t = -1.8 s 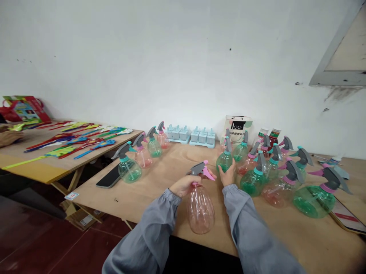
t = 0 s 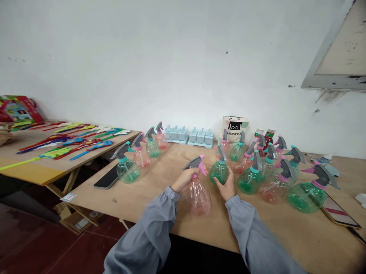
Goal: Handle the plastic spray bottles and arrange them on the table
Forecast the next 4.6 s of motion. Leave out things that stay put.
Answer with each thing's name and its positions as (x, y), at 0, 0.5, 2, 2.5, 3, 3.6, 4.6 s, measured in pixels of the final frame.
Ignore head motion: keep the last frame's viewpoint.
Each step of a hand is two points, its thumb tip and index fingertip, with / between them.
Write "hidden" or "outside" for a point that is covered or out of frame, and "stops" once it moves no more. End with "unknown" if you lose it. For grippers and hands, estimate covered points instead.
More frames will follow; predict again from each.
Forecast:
pink spray bottle: (198, 193) (175, 171) (171, 140) stops
green spray bottle: (220, 170) (219, 170) (215, 174) (213, 177) (199, 179) (189, 182) (194, 187)
pink spray bottle: (224, 145) (224, 145) (224, 145) (224, 145) (224, 145) (221, 146) (217, 169)
left hand: (201, 174)/(206, 171) (179, 158)/(182, 152) (175, 144)/(167, 140) (203, 166)/(202, 153) (207, 173)/(207, 161) (195, 163)/(205, 163) (196, 172)/(202, 167)
right hand: (215, 176)/(226, 166) (215, 176)/(226, 167) (211, 181)/(221, 168) (205, 185)/(218, 172) (202, 190)/(207, 176) (217, 148)/(227, 145) (211, 175)/(224, 167)

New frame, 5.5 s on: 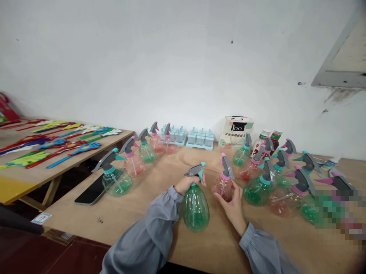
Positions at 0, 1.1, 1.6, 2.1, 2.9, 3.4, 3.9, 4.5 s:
green spray bottle: (195, 204) (164, 175) (161, 176) (160, 158) (161, 152) stops
pink spray bottle: (224, 186) (222, 186) (222, 186) (223, 187) (222, 188) (215, 193) (199, 204) (200, 219)
green spray bottle: (259, 189) (259, 189) (259, 189) (259, 189) (259, 189) (259, 189) (259, 189) (233, 184)
left hand: (200, 184)/(205, 183) (168, 162)/(171, 157) (167, 168)/(151, 154) (160, 159)/(154, 152) (164, 152)/(159, 148) (211, 196)/(204, 166) (203, 173)/(204, 170) (204, 189)/(213, 179)
right hand: (217, 192)/(230, 180) (216, 192)/(228, 180) (216, 192)/(228, 180) (216, 192)/(228, 180) (215, 194)/(227, 181) (205, 205)/(216, 184) (261, 186)/(281, 180) (229, 187)/(242, 174)

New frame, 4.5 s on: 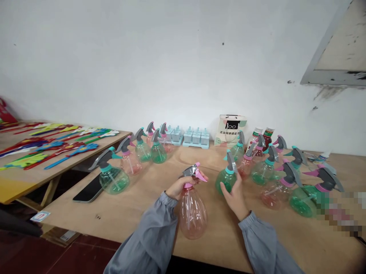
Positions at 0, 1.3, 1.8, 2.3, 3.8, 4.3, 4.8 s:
pink spray bottle: (192, 210) (193, 208) (192, 208) (192, 204) (143, 178) (142, 173) (145, 168)
left hand: (196, 183)/(206, 174) (190, 179)/(194, 175) (193, 181)/(197, 174) (191, 173)/(196, 166) (156, 167)/(143, 163) (153, 163)/(143, 159) (154, 164)/(141, 159)
right hand: (222, 182)/(235, 169) (217, 184)/(227, 170) stops

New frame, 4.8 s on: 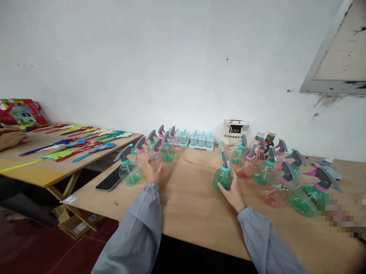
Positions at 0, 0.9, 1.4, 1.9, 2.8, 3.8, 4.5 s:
green spray bottle: (223, 178) (203, 189) (202, 199) (204, 202) (204, 199) (147, 179) (149, 175)
pink spray bottle: (245, 167) (245, 167) (247, 165) (247, 167) (244, 167) (226, 173) (220, 176)
left hand: (164, 161)/(152, 157) (207, 166)/(207, 159) (204, 176)/(211, 171) (205, 178)/(211, 177) (204, 174)/(211, 170) (151, 164)/(149, 163) (151, 165)/(128, 162)
right hand: (219, 182)/(231, 169) (222, 182)/(226, 172) (238, 163)/(253, 158) (238, 167)/(251, 161) (234, 169)/(249, 162) (220, 180)/(231, 168) (215, 183)/(225, 170)

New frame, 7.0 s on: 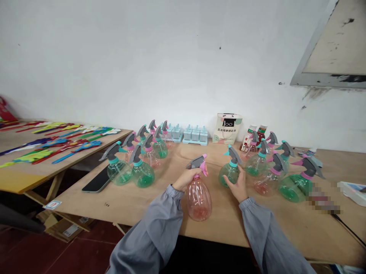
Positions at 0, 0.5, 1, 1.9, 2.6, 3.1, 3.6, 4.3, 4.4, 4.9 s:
pink spray bottle: (199, 196) (199, 192) (197, 191) (180, 166) (179, 144) (179, 138) stops
green spray bottle: (230, 173) (230, 173) (230, 174) (230, 173) (226, 174) (224, 175) (211, 175) (197, 191) stops
left hand: (203, 173)/(209, 171) (202, 172)/(208, 169) (200, 170)/(205, 167) (186, 156)/(176, 146) (184, 148)/(173, 141) (185, 142)/(174, 135) (214, 169)/(210, 153) (205, 168)/(207, 164) (204, 171)/(208, 166) (200, 170)/(203, 165)
right hand: (225, 175)/(236, 164) (225, 175)/(236, 164) (225, 175)/(236, 164) (225, 175)/(236, 164) (222, 178)/(232, 167) (221, 180)/(228, 169) (203, 182)/(213, 169) unknown

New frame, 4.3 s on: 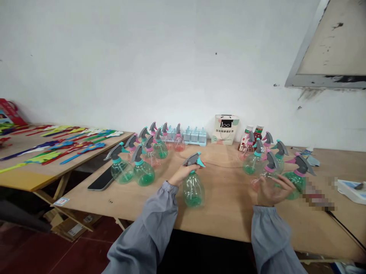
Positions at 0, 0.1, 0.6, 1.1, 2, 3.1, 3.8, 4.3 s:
green spray bottle: (193, 187) (193, 189) (194, 189) (191, 188) (192, 189) (176, 171) (174, 170) (174, 153)
pink spray bottle: (262, 181) (262, 181) (262, 180) (240, 179) (239, 180) (239, 180) (238, 179) (236, 177)
left hand: (201, 166)/(203, 163) (200, 169)/(204, 164) (196, 168)/(199, 164) (194, 167)/(198, 164) (194, 167)/(198, 164) (181, 156)/(180, 155) (179, 170)/(171, 160) (180, 151)/(169, 144)

